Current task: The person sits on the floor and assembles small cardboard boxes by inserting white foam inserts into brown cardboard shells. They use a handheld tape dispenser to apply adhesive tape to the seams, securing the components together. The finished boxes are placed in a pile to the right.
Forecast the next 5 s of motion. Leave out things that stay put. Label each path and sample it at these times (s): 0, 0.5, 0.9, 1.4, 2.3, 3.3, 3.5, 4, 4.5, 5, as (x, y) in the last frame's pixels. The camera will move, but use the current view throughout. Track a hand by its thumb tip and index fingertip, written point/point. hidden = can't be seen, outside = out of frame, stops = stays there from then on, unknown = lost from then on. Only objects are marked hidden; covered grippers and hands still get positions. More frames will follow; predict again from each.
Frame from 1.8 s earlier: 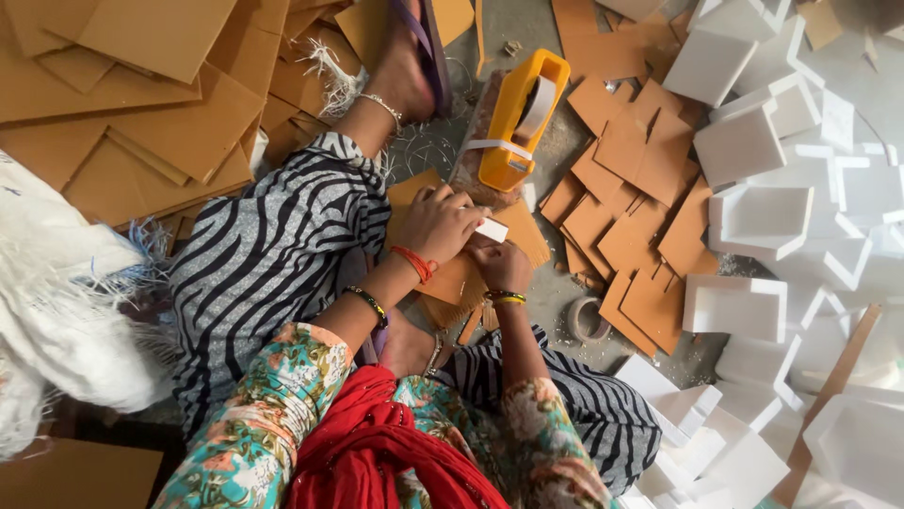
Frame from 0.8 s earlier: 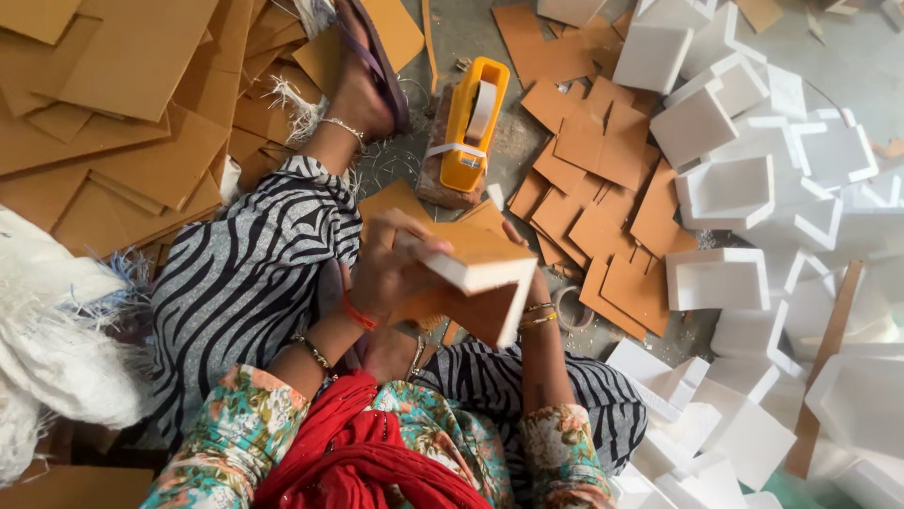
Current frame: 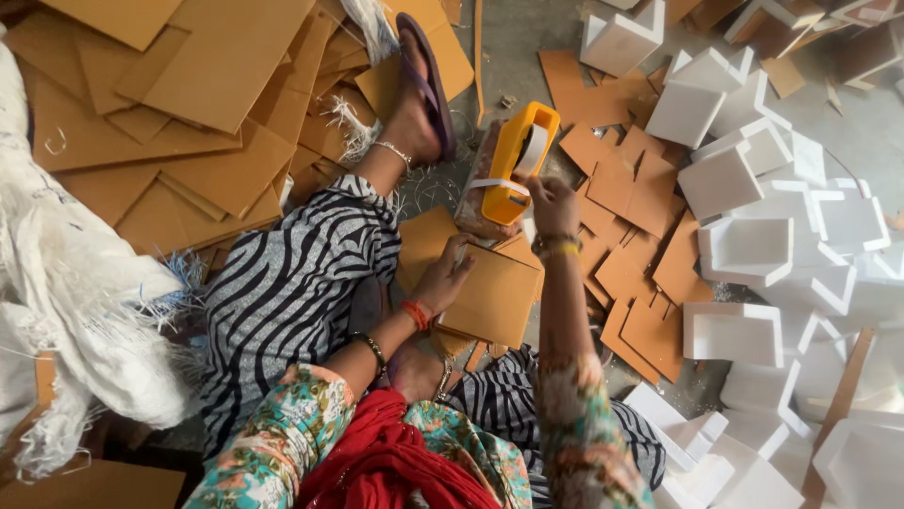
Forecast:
cardboard-covered foam corner box: (490, 294) (480, 294) (487, 295) (499, 329) hidden hidden hidden hidden hidden hidden
white foam corner insert: (732, 332) (732, 332) (732, 332) (732, 332) (732, 332) (727, 330) (715, 313) (442, 293) (447, 299) (435, 288)
left hand: (471, 259)/(468, 241) (484, 266)/(476, 240) (496, 281)/(478, 240) (493, 374)/(532, 323) (439, 399)/(448, 368) (419, 328)/(420, 319) (409, 280)/(410, 272) (395, 243)/(381, 201) (443, 285)/(445, 249) (434, 278)/(439, 241)
right hand: (531, 178)/(532, 184) (486, 276)/(504, 254) (495, 213)/(497, 227) (517, 320)/(526, 279) outside (740, 334)/(771, 351) (735, 318)/(771, 320) (470, 299)/(466, 267) (534, 305)/(549, 261) (607, 342)/(634, 297)

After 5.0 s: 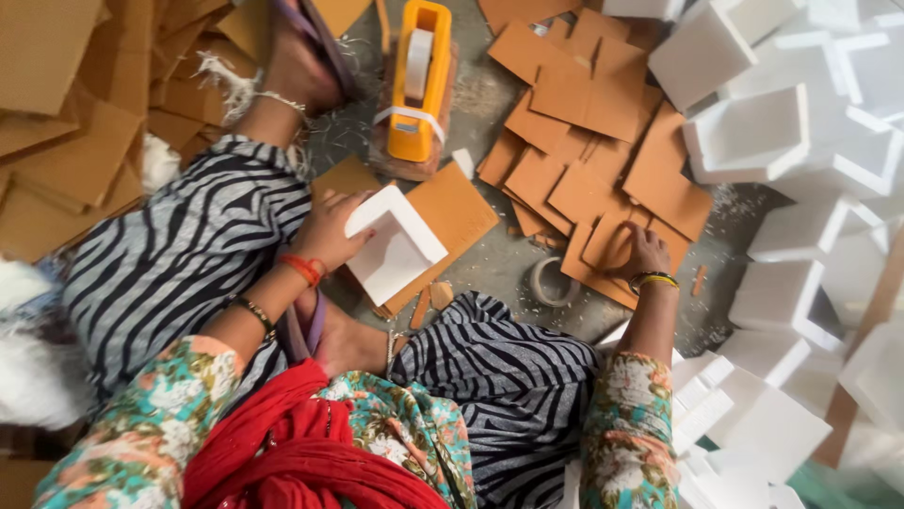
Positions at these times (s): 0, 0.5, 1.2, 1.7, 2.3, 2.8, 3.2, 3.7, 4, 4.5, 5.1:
white foam corner insert: (391, 243) (388, 266) (429, 217) (428, 225) (412, 241) (399, 205) (394, 203) (395, 200) (410, 201) (404, 202) (376, 161)
orange L-shaped cardboard piece: (626, 254) (404, 251) (381, 267) (386, 270) (376, 290) (374, 255) (354, 253) (357, 251) (376, 252) (361, 249) (352, 204)
tan L-shaped cardboard sheet: (448, 215) (448, 215) (448, 215) (448, 215) (460, 207) (380, 218) hidden hidden hidden (377, 224) (394, 170)
left hand: (372, 233)/(370, 192) (377, 225)/(377, 200) (376, 228)/(383, 205) (411, 234)/(387, 203) (370, 251)/(369, 205) (368, 227)/(346, 188) (383, 213)/(384, 186) (386, 209)/(386, 182) (367, 213)/(387, 181) (368, 212)/(391, 185) (318, 185)/(313, 160)
right hand: (600, 275)/(627, 220) (378, 230)/(408, 193) (402, 317)/(380, 291) (382, 327)/(379, 253) (548, 200)/(513, 198) (452, 202)/(428, 202) (466, 151)/(452, 148) (426, 231)/(429, 250) (425, 232)/(444, 229) (444, 171)/(446, 173) (423, 212)/(439, 183)

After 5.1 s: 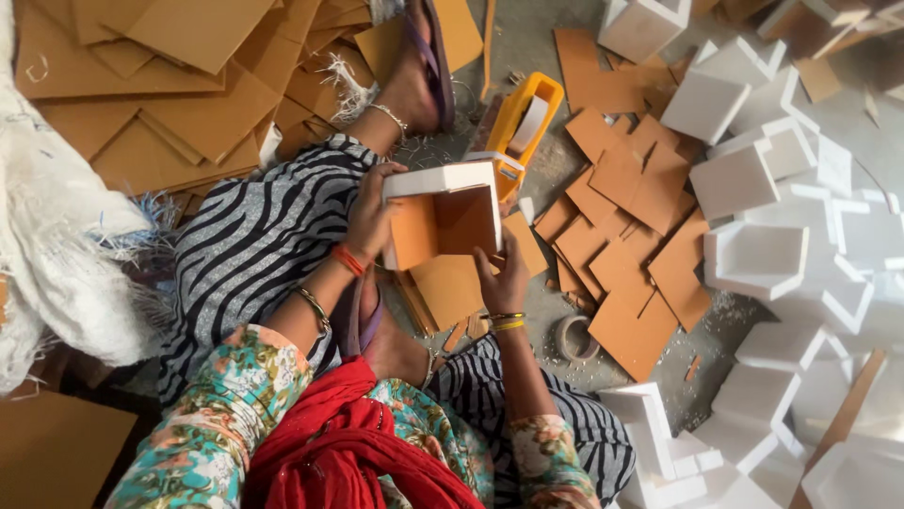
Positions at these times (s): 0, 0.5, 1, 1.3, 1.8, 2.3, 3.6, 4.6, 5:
white foam corner insert: (445, 191) (465, 222) (465, 218) (471, 225) (467, 232) (467, 219) (460, 231) (467, 283) (450, 270)
orange L-shaped cardboard piece: (439, 229) (434, 260) (432, 263) (438, 268) (442, 269) (461, 250) (433, 276) (443, 301) hidden
tan L-shaped cardboard sheet: (496, 212) hidden hidden hidden hidden (473, 194) hidden (479, 255) (452, 270)
left hand: (397, 200)/(401, 176) (456, 229)/(459, 211) (457, 221)/(464, 205) (452, 226)/(466, 208) (455, 233)/(465, 218) (453, 221)/(463, 202) (456, 237)/(464, 212) (461, 279)/(481, 274) (446, 233)/(449, 194)
right hand: (477, 249)/(498, 227) (482, 231)/(494, 211) (487, 240)/(480, 254) (470, 253)/(489, 257) (481, 214)/(479, 220) (506, 237)/(490, 231) (466, 247)/(467, 264) (513, 263)/(508, 248) (513, 271)/(510, 248)

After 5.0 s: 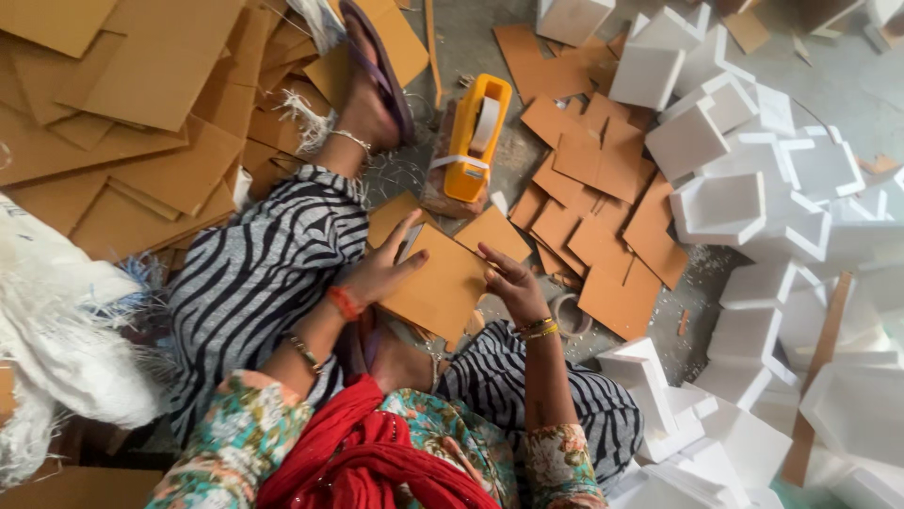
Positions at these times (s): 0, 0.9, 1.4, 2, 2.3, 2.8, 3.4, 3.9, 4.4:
white foam corner insert: (432, 283) (445, 267) (452, 265) (473, 301) (562, 403) hidden hidden hidden hidden
white foam corner insert: (719, 208) (719, 208) (719, 208) (719, 208) (719, 208) (719, 208) (681, 212) (534, 235) (429, 269)
tan L-shaped cardboard sheet: (435, 283) (446, 270) (455, 265) (474, 333) (561, 405) hidden hidden hidden hidden
left hand: (421, 249)/(417, 212) (443, 246)/(427, 215) (455, 258)/(435, 210) (456, 362)/(483, 310) (459, 354)/(477, 294) (435, 317)/(427, 316) (448, 303)/(427, 316) (434, 291)/(426, 292) (373, 255)/(355, 200)
right hand: (492, 272)/(485, 251) (451, 252)/(474, 229) (455, 195)/(458, 204) (490, 284)/(490, 251) (608, 263)/(600, 258) (689, 157)/(675, 146) (661, 228)/(696, 228) (568, 257)/(614, 241) (466, 278)/(465, 243)

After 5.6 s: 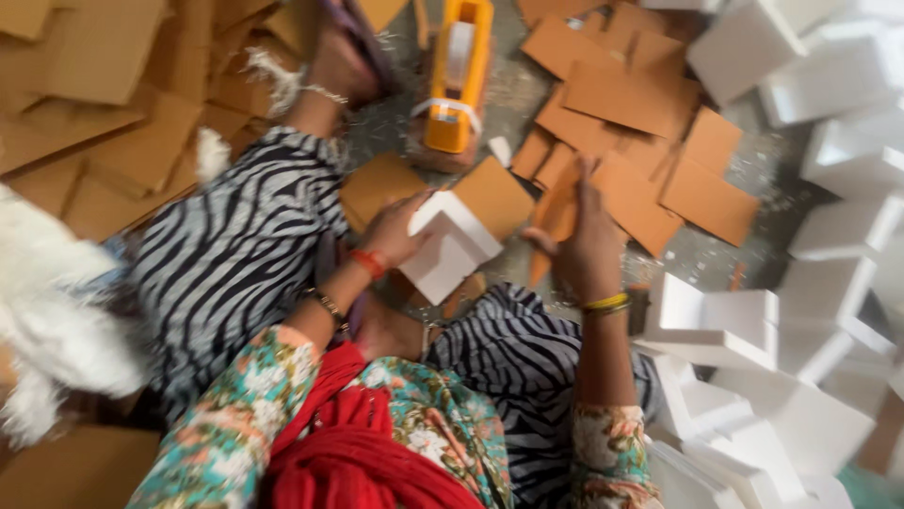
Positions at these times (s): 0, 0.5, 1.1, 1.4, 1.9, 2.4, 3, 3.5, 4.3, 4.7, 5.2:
white foam corner insert: (448, 245) (412, 278) (401, 221) (407, 205) (428, 211) (461, 221) (452, 243) (393, 178) (396, 140) (406, 148) (424, 208)
orange L-shaped cardboard piece: (558, 219) (456, 238) (415, 257) (437, 243) (439, 263) (437, 250) (438, 278) (419, 230) (423, 205) (429, 207) (442, 237)
tan L-shaped cardboard sheet: (487, 198) (487, 198) (487, 198) (487, 198) (487, 198) (487, 198) (515, 198) (449, 173) hidden hidden (453, 179)
left hand: (429, 231)/(430, 186) (423, 227)/(421, 215) (421, 217)/(429, 188) (425, 207)/(434, 178) (433, 213)/(442, 181) (448, 232)/(445, 180) (420, 244)/(430, 197) (432, 188)/(400, 134) (443, 151)/(436, 127) (417, 169)/(434, 137) (420, 206)/(441, 188)
right hand: (522, 234)/(589, 164) (487, 328)/(465, 244) (428, 317)/(411, 271) (413, 307)/(406, 258) (414, 320)/(409, 273) (425, 302)/(427, 253) (600, 196)/(571, 196) (458, 165)/(465, 175) (471, 181)/(474, 193) (458, 173)/(479, 155) (490, 194)/(486, 188)

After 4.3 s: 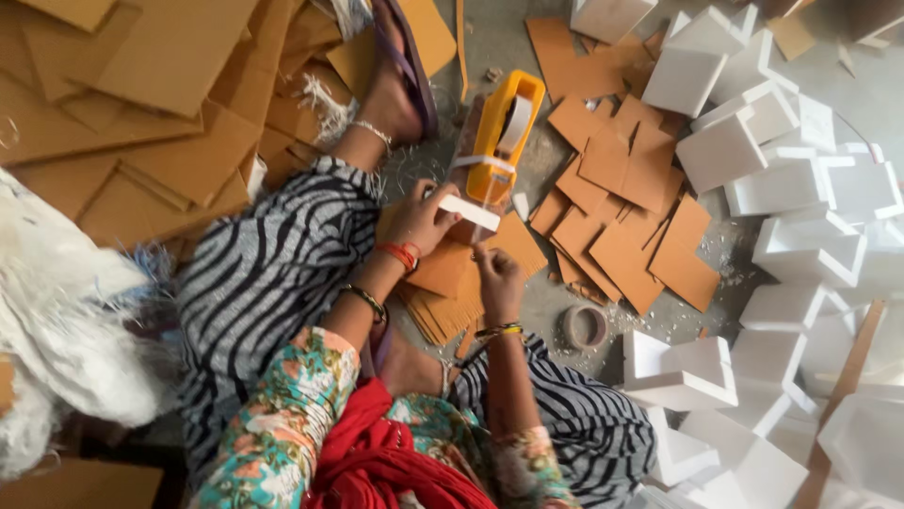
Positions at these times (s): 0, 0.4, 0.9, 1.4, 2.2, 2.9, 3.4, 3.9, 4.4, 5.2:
white foam corner insert: (468, 213) (468, 217) (468, 269) (462, 236) (471, 247) (475, 250) (477, 295) (454, 248) (477, 245) (474, 246)
orange L-shaped cardboard piece: (442, 262) (446, 264) (453, 293) (453, 275) (444, 287) (448, 293) (454, 317) (447, 286) stops
tan L-shaped cardboard sheet: hidden hidden (469, 239) (428, 220) hidden hidden (480, 265) (495, 256) hidden hidden
left hand: (459, 211)/(457, 188) (431, 223)/(455, 197) (437, 262)/(467, 250) (393, 243)/(405, 228) (456, 251)/(468, 232) (459, 256)/(474, 235) (463, 293)/(486, 289) (454, 239)/(452, 218) (467, 243)/(468, 235) (465, 246)/(469, 235)
right hand: (480, 242)/(477, 252) (471, 234)/(490, 220) (491, 256)/(485, 248) (498, 256)/(517, 232) (512, 172)/(509, 192) (503, 208)/(488, 210) (511, 274)/(507, 259) (484, 264)/(493, 239) (511, 157)/(505, 170) (487, 215)/(479, 210)

